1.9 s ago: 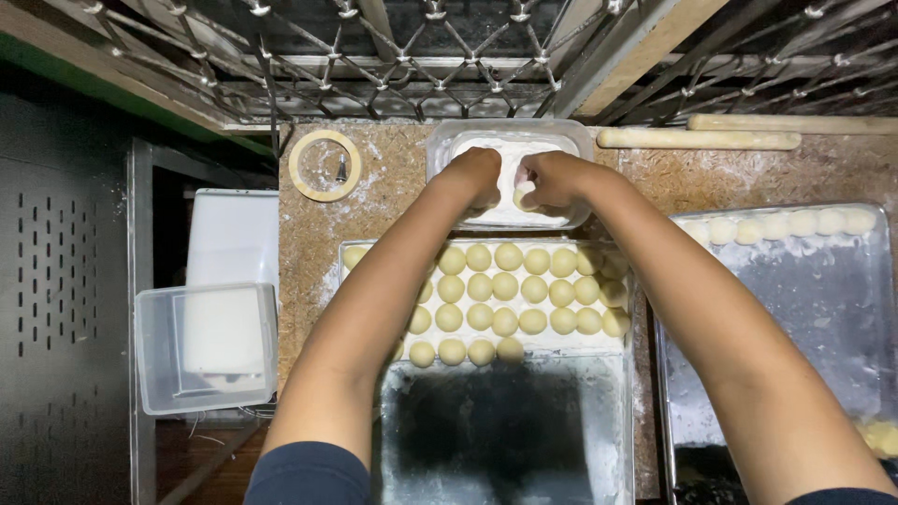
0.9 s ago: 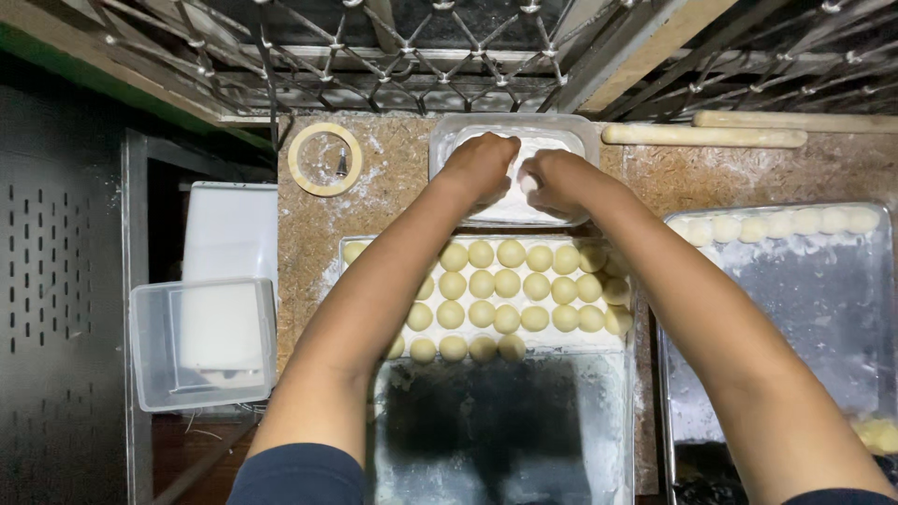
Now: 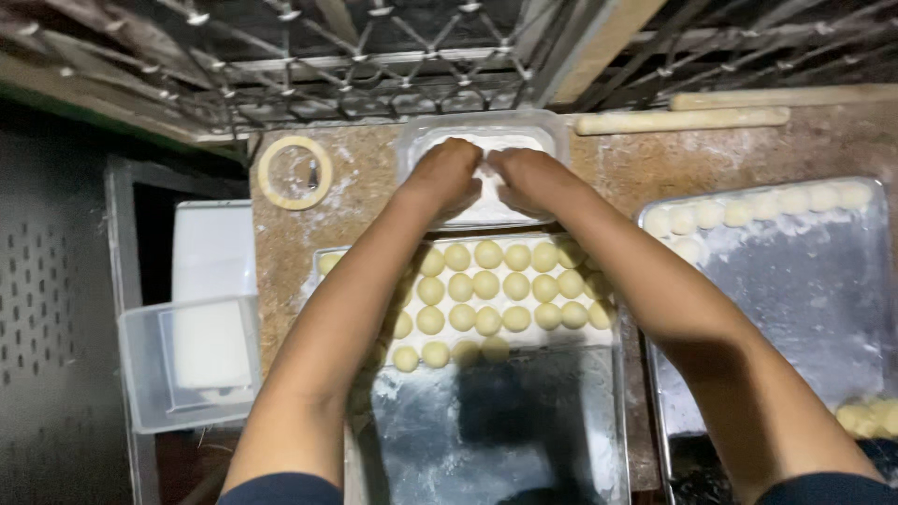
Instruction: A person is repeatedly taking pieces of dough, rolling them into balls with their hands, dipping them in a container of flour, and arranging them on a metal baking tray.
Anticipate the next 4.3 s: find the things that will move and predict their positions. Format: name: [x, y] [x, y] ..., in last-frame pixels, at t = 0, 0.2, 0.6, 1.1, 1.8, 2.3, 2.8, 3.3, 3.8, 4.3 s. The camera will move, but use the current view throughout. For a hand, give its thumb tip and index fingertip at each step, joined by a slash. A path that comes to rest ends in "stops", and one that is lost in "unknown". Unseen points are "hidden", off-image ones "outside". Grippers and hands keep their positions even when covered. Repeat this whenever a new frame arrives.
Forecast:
dough ball: [497, 178] [475, 175] [570, 213] [842, 270] [710, 252] stops
dough ball: hidden [458, 175] [479, 176] [676, 340] [665, 317] [819, 277] [742, 247] stops
yellow dough piece: [856, 418] [856, 418] [856, 418] [856, 418] [856, 418] [856, 418] [856, 418] [832, 423] [890, 411] [631, 412]
yellow dough piece: [887, 417] [887, 417] [887, 417] [887, 417] [887, 417] [887, 417] [887, 417] [887, 417] [878, 417] [869, 416]
left hand: [473, 181]/[476, 170] [461, 189]/[464, 170] [497, 180]/[500, 161] [702, 348]/[706, 331] [684, 322]/[679, 299] [695, 340]/[690, 306] [678, 342]/[676, 312] [795, 431]/[804, 410] [888, 464]/[885, 383] [642, 425]/[635, 388]
right hand: [500, 189]/[488, 167] [493, 188]/[477, 171] [574, 211]/[566, 185] [806, 270]/[834, 266] [714, 298]/[718, 275] [812, 283]/[851, 263] [739, 272]/[781, 248] [817, 434]/[823, 412] outside/[887, 400] [847, 423]/[878, 404]

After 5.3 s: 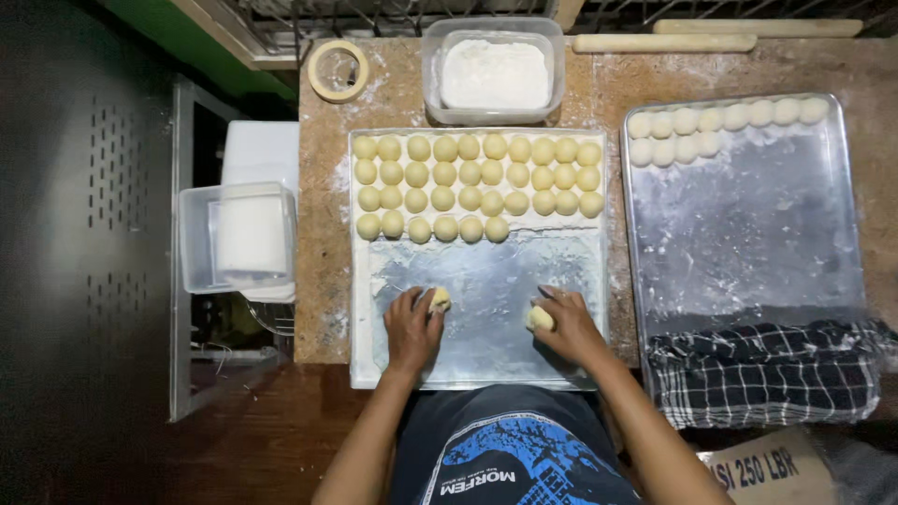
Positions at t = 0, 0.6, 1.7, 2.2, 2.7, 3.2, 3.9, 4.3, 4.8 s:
left hand: [440, 311]/[434, 292] [438, 312]/[435, 300] [451, 327]/[449, 321] [470, 325]/[465, 314] [489, 299]/[490, 295] [470, 286]/[468, 281] [484, 303]/[480, 299] [487, 296]/[483, 293] [460, 277]/[457, 277]
right hand: [535, 332]/[533, 302] [522, 327]/[522, 310] [529, 335]/[525, 330] [516, 324]/[521, 320] [490, 306]/[494, 304] [498, 286]/[503, 279] [493, 305]/[496, 302] [486, 305]/[489, 300] [513, 280]/[517, 276]

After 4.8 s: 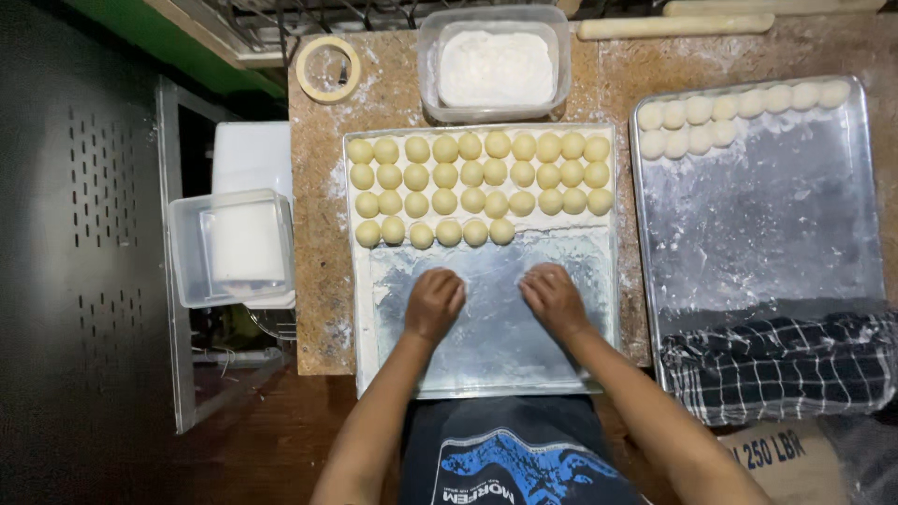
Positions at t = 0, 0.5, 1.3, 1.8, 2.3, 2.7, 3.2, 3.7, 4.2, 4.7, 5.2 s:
yellow dough piece: hidden hidden hidden hidden hidden hidden hidden [539, 315] [545, 313] [541, 312] [550, 292]
left hand: [464, 284]/[461, 284] [467, 326]/[465, 326] [483, 323]/[481, 322] [486, 297]/[483, 298] [454, 315]/[451, 315] [456, 321]/[454, 323] [491, 319]/[486, 321] [467, 304]/[463, 303] [465, 333]/[463, 335] [481, 312]/[473, 310] [464, 342]/[452, 307]
right hand: [519, 285]/[523, 281] [527, 325]/[529, 321] [512, 320]/[515, 318] [497, 300]/[499, 298] [542, 315]/[545, 314] [541, 317]/[543, 320] [506, 323]/[508, 318] [515, 328]/[518, 309] [532, 337]/[548, 302] [539, 329]/[534, 313] [553, 294]/[546, 279]

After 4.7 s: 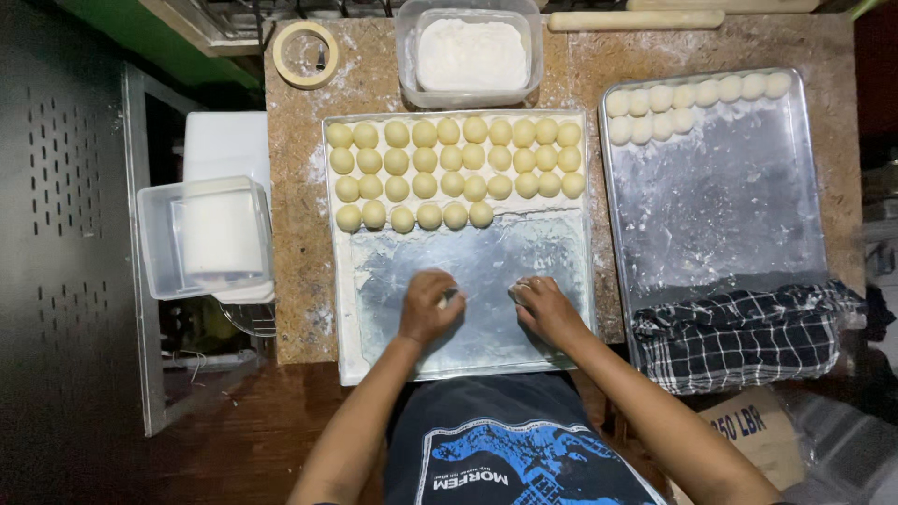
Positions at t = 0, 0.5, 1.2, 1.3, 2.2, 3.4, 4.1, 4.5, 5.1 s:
yellow dough piece: [446, 295] [433, 303] [439, 251] [442, 186] hidden [461, 61] [459, 63] [457, 63] [535, 220]
yellow dough piece: [521, 292] [529, 270] [541, 211] [533, 158] [482, 68] [477, 65] [473, 65] [479, 70] [782, 117]
left hand: [463, 291]/[455, 289] [446, 322]/[434, 288] [450, 262]/[442, 240] [453, 200]/[445, 179] [454, 80]/[446, 63] [457, 70]/[461, 53] [451, 79]/[456, 67] [456, 74]/[458, 58] [547, 225]/[540, 211]
right hand: [519, 308]/[514, 293] [532, 271]/[525, 258] [530, 226]/[529, 203] [521, 176]/[523, 151] [478, 76]/[477, 61] [484, 74]/[475, 53] [469, 72]/[464, 56] [485, 80]/[472, 67] [755, 121]/[788, 101]

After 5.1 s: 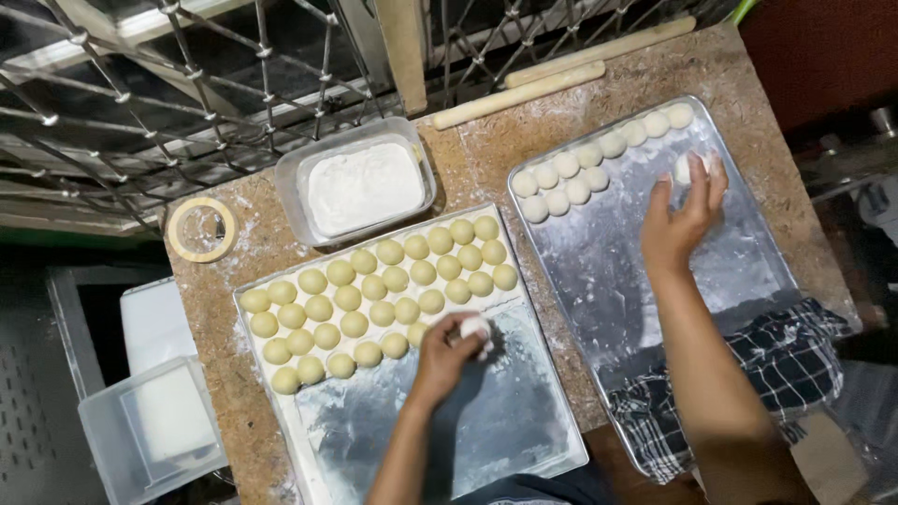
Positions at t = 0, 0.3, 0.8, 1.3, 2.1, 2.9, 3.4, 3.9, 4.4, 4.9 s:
yellow dough piece: [474, 331] [489, 364] [622, 273] [604, 285] [696, 142] hidden hidden hidden hidden hidden
yellow dough piece: [689, 168] [626, 179] stops
yellow dough piece: hidden hidden hidden hidden hidden hidden hidden [636, 396] [633, 396] [539, 382]
yellow dough piece: hidden hidden hidden hidden hidden [644, 379] [644, 379] [644, 379] [644, 389] [641, 343]
black checkered cloth: [730, 384] [730, 384] [730, 384] [730, 384] [730, 384] [746, 395] [740, 405] stops
left hand: [487, 337]/[479, 318] [492, 367]/[487, 353] [612, 286]/[600, 269] [600, 293]/[581, 274] [588, 312]/[572, 289] [676, 431]/[675, 422] [694, 361]/[690, 350] [628, 417]/[628, 401] [632, 406]/[628, 389] [543, 381]/[525, 354]
right hand: [664, 177]/[688, 154] [621, 196]/[636, 171] [625, 179]/[637, 156] [627, 190]/[651, 156] [648, 186]/[665, 160] [721, 359]/[727, 357] [719, 377]/[709, 346] [706, 389]/[693, 365] [658, 417]/[659, 395] [651, 353]/[636, 332]

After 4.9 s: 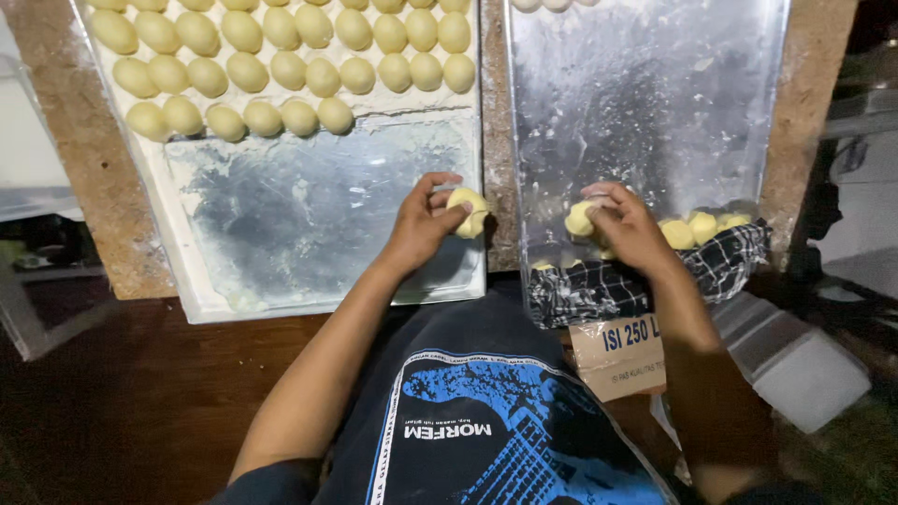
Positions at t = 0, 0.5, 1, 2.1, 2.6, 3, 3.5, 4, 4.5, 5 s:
yellow dough piece: [466, 212] [311, 221] [306, 226] hidden hidden hidden [263, 220] [276, 230] hidden hidden
yellow dough piece: [582, 219] [436, 219] hidden hidden hidden hidden [473, 201] [466, 214] hidden hidden
left hand: [469, 210]/[460, 179] [321, 233]/[310, 213] [334, 237]/[316, 206] [324, 204]/[318, 190] [299, 198]/[288, 186] [309, 191]/[303, 187] [285, 224]/[278, 217] [298, 234]/[293, 230] [342, 221]/[339, 217] [304, 202]/[299, 200]
right hand: [592, 211]/[587, 187] [390, 232]/[385, 202] [351, 197]/[345, 181] [373, 211]/[375, 201] [391, 192]/[391, 179] [386, 188]/[388, 181] [403, 208]/[409, 202] [403, 218]/[405, 213] [360, 224]/[362, 221] [380, 204]/[385, 197]

